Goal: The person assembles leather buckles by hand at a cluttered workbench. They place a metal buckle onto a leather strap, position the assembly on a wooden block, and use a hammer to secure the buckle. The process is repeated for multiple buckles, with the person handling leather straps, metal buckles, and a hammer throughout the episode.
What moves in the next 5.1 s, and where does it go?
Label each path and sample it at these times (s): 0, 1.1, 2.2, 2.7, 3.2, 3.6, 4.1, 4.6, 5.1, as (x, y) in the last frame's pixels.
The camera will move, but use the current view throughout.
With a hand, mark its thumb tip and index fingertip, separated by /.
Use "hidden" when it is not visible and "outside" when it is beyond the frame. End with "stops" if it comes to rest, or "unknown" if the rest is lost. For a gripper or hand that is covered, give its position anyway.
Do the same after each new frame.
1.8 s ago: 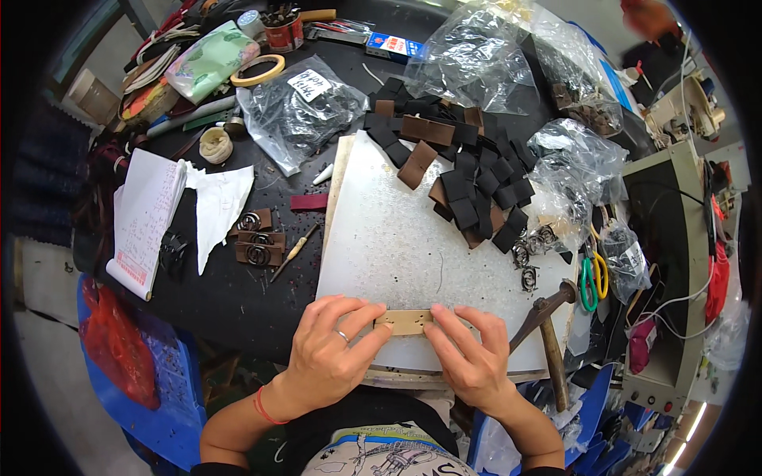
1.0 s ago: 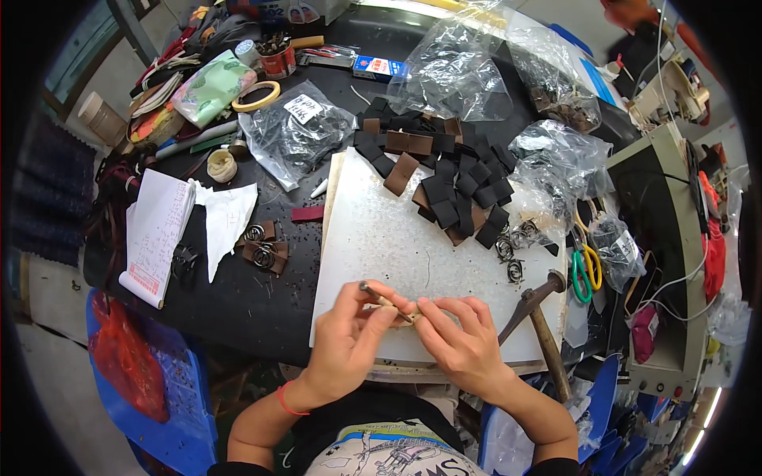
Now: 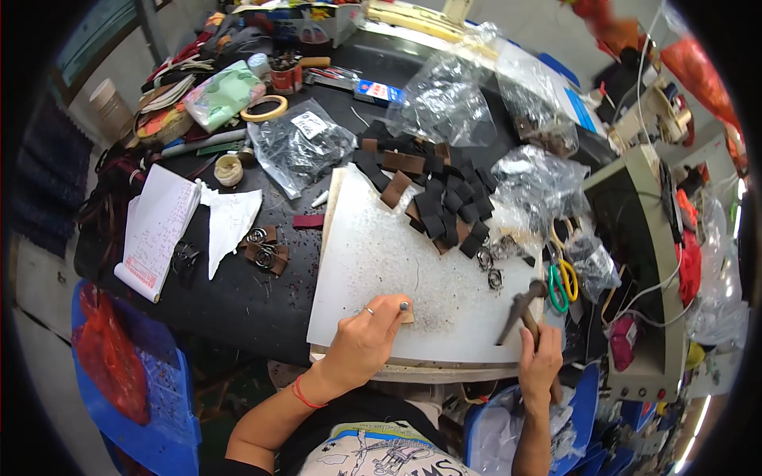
tan card template with holes: (406, 317) (390, 314) (394, 316) (389, 313) (318, 276) (276, 198) (283, 215) (291, 235) (301, 256)
metal hole punch: (404, 307) (359, 280) (396, 309) (343, 268) (344, 240) (345, 220) (345, 198) (365, 208) (364, 352)
wooden-handled hammer: (531, 326) (470, 342) (579, 295) (463, 337) (534, 326) (524, 314) stops
stack of brown leather bows with buckles: (264, 251) (264, 251) (264, 251) (264, 251) (264, 251) (247, 188) (262, 185) stops
black leather bow pieces: hidden hidden hidden hidden (334, 268) hidden hidden hidden (291, 248)
left hand: (404, 315)/(405, 303) (372, 290)/(368, 277) (384, 323)/(396, 303) (365, 290)/(358, 273) (315, 293)/(308, 279) (274, 209)/(265, 200) (340, 205)/(343, 187) (349, 219)/(361, 210) (368, 331)/(373, 305)
right hand: (525, 335)/(537, 327) (447, 350)/(468, 344) (567, 323)/(557, 316) (438, 344)/(457, 337) (527, 330)/(536, 325) (426, 330)/(431, 300) (394, 266)/(410, 232) (452, 254)/(456, 246) (445, 277)/(448, 261)

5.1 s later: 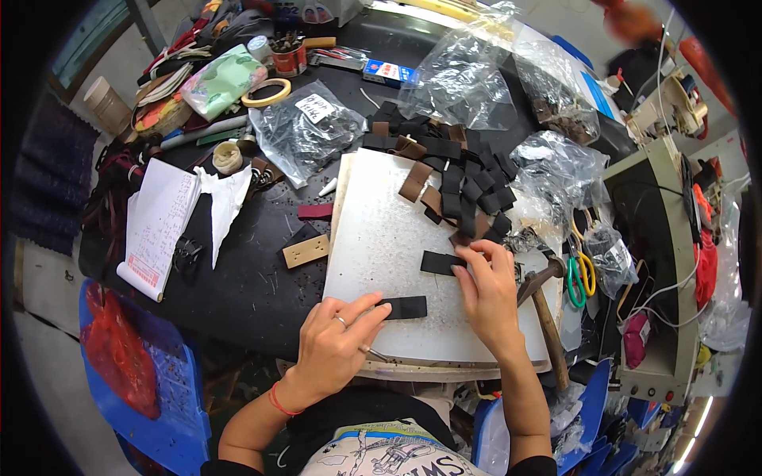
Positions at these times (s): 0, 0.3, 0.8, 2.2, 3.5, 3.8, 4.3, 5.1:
tan card template with holes: (306, 251) (306, 251) (306, 251) (299, 258) (381, 303) (403, 300) (402, 299) (418, 301)
metal hole punch: (374, 352) (361, 347) (373, 349) (384, 344) (377, 351) (375, 348) (381, 350) (396, 295)
black leather bow piece: (443, 264) (445, 271) (400, 309) (401, 308) hidden hidden hidden hidden
left hand: (378, 329)/(384, 302) (371, 330)/(360, 277) (376, 326)/(379, 295) (381, 324)/(384, 313) (376, 328)/(381, 307) (368, 326)/(375, 315) (362, 329)/(373, 316) (401, 306)/(410, 292)
right hand: (460, 271)/(464, 254) (459, 284)/(462, 273) (419, 308)/(420, 299) (316, 247)/(316, 244) (398, 308)/(406, 298) (438, 303)/(449, 286) (434, 326)/(425, 310) (431, 325)/(421, 310)

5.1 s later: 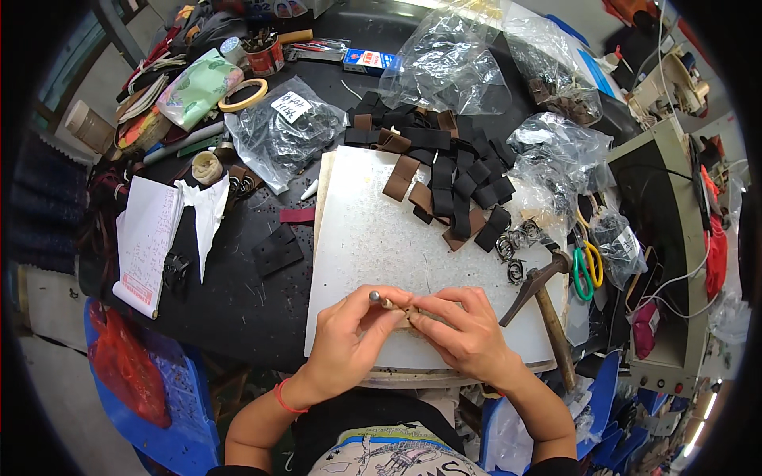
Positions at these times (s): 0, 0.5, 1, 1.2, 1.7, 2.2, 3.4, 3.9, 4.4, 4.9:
tan card template with holes: (405, 319) hidden hidden hidden (377, 347) (377, 347) (377, 347) (392, 315) (328, 258) (356, 264)
metal hole punch: (387, 303) (405, 316) (439, 302) (448, 308) (431, 307) (353, 299) hidden (358, 304) (377, 240) (396, 178)
wooden-handled hammer: (547, 309) (547, 309) (577, 302) (680, 362) (489, 335) (473, 342) (471, 331) (570, 306) (576, 318) (576, 318)
black leather bow piece: hidden hidden (368, 308) (373, 308) hidden hidden hidden (395, 301) (323, 266) (258, 231)
black leather bow piece: hidden hidden hidden hidden hidden hidden hidden (397, 302) (327, 267) (263, 233)
brown leather bow piece: (401, 177) (401, 177) (401, 177) (401, 177) (401, 177) (401, 177) (401, 177) (401, 177) (401, 177) (416, 183)
left hand: (393, 315)/(402, 300) (404, 317)/(411, 305) (404, 319)/(429, 296) (412, 322)/(435, 301) (410, 315)/(419, 295) (362, 312)/(368, 291) (366, 297)/(366, 281) (354, 311)/(351, 296) (302, 265)/(301, 250) (392, 187)/(384, 171)
right hand: (428, 331)/(417, 316) (432, 332)/(427, 312) (572, 316)/(571, 317) (680, 363)/(660, 335) (467, 348)/(496, 341) (458, 356)/(491, 352) (455, 343)/(484, 335) (556, 313)/(569, 312) (496, 232)/(494, 211) (399, 390)/(390, 384)

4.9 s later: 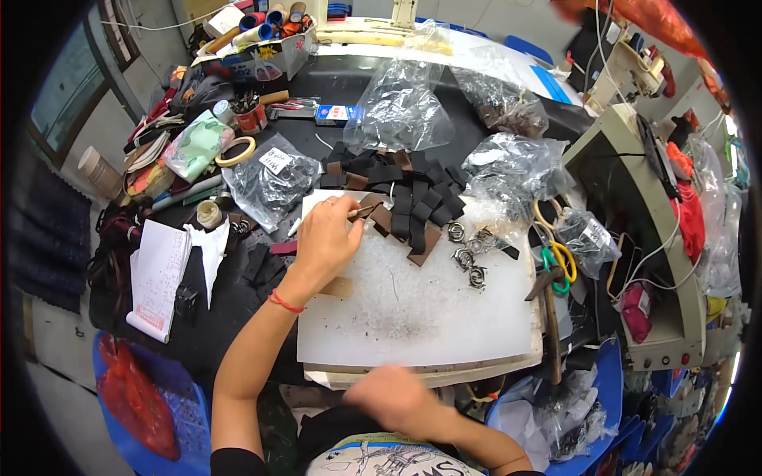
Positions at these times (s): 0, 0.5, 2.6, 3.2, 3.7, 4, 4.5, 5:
tan card template with holes: (337, 287) (337, 287) (337, 287) (381, 330) (380, 337) stops
metal hole punch: (361, 212) (354, 349) (364, 353) (368, 353) (358, 353) (361, 354) (367, 356) (340, 343)
brown leather bow piece: (376, 213) (372, 334) hidden hidden hidden hidden hidden hidden
black leather bow piece: hidden (398, 330) (381, 336) (386, 341) (361, 337) stops
left hand: (358, 219)/(351, 208) (357, 354)/(360, 312) (355, 350)/(355, 342) (354, 354)/(357, 342) (357, 358)/(355, 320) (357, 357)/(361, 328) (352, 354)/(359, 341) (341, 347)/(349, 327)
right hand: (381, 389)/(371, 381) (415, 327)/(413, 318) (376, 314)/(373, 297) (398, 320)/(391, 311) (395, 333)/(390, 324) (392, 335)/(388, 324) (409, 352)/(403, 337) (412, 352)/(403, 339)

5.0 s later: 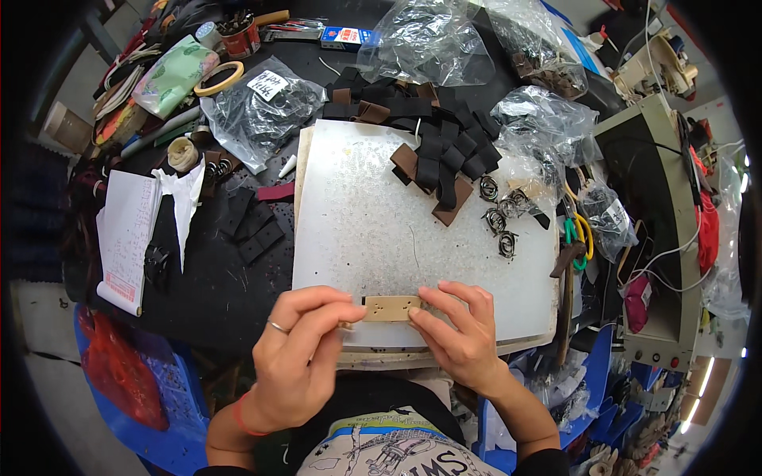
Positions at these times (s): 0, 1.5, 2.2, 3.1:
metal hole punch: (345, 325) (440, 300) (352, 288) (408, 301)
wooden-handled hammer: (567, 289) (544, 283) (479, 325) (625, 288)
left hand: (346, 328)/(359, 306) (402, 316)/(428, 291) (363, 300)/(362, 277) (378, 317)/(396, 293)
right hand: (424, 326)/(416, 311) (523, 309)/(536, 302) (458, 338)/(491, 333) (605, 329)/(589, 304)

